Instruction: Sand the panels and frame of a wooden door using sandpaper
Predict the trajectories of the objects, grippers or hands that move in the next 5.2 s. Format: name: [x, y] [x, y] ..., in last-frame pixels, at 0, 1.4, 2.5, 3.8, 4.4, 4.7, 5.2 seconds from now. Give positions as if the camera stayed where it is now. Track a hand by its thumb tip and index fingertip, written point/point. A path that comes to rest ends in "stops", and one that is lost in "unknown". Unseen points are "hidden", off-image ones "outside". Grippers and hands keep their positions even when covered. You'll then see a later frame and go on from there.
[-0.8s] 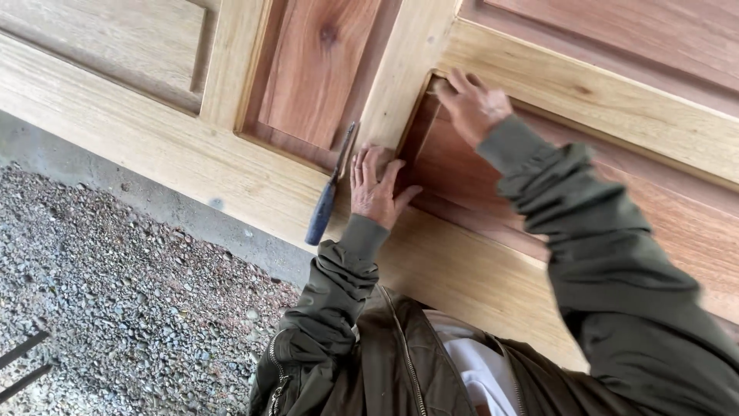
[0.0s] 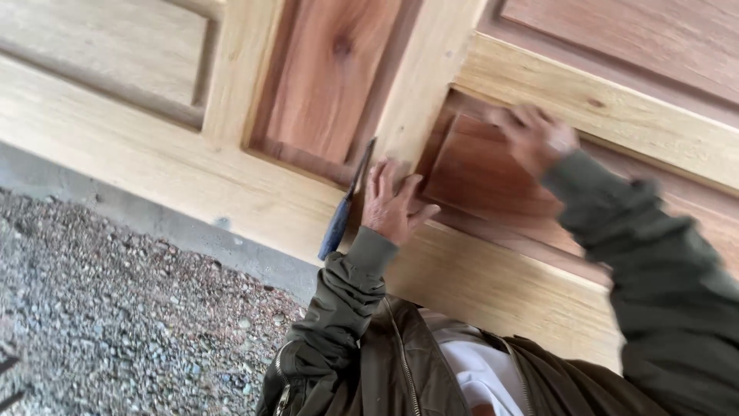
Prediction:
blue-handled chisel: [345, 202] [345, 202] [329, 195] [269, 81] stops
folded piece of sandpaper: hidden outside hidden [450, 103] [444, 116] [433, 146] [432, 153]
left hand: [439, 213]/[417, 177] [662, 217]/[653, 182] [333, 193]/[327, 178] [268, 18]/outside [268, 15]/outside stops
right hand: [514, 134]/[494, 120] outside [525, 116]/[485, 111] [444, 128]/[444, 116] [441, 135]/[443, 131] [430, 157]/[440, 151] [427, 160]/[440, 155]

